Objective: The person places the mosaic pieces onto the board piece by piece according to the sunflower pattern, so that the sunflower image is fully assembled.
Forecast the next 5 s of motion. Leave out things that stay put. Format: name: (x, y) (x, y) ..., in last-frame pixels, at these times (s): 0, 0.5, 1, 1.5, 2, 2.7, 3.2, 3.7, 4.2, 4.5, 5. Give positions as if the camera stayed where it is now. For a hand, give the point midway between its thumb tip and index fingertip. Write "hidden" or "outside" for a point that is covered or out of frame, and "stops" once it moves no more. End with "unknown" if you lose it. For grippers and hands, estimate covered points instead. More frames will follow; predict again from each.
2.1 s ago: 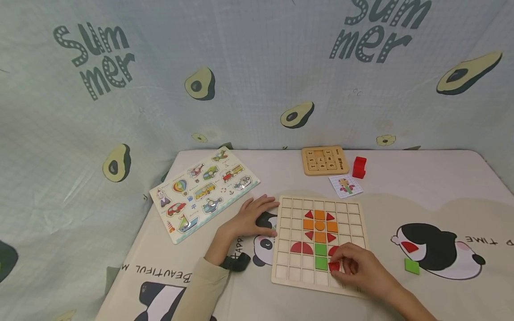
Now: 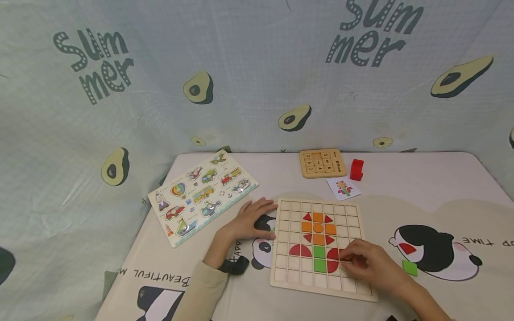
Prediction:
red quarter-circle mosaic piece: (407, 249) (407, 249) (407, 249) (407, 249) (405, 245) (392, 244) (374, 243) (377, 241) (362, 241) (348, 248) (329, 258)
right hand: (336, 262) (361, 251) (385, 243) (400, 246) (398, 248) (386, 247) (368, 245) (370, 243) (353, 243) (339, 250) (321, 263)

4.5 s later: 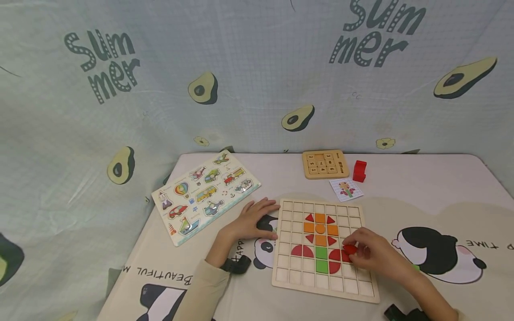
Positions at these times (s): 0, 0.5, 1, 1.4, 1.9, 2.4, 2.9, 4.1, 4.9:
red quarter-circle mosaic piece: (350, 249) (331, 258) (317, 268) (314, 268) (309, 264) stops
right hand: (341, 251) (323, 263) (310, 273) (309, 274) (305, 273) (304, 269) (305, 269) (368, 263) (404, 265)

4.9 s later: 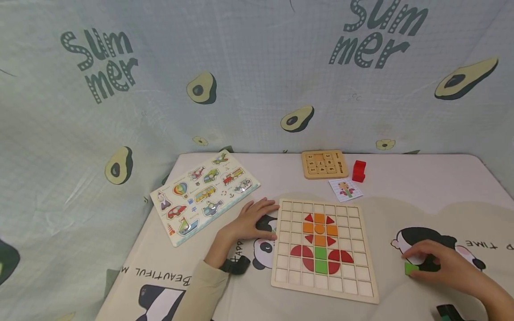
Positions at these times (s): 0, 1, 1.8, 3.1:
green square mosaic piece: (411, 268) (409, 264) (386, 257) (332, 284)
right hand: (402, 266) (401, 266) (379, 261) (324, 288)

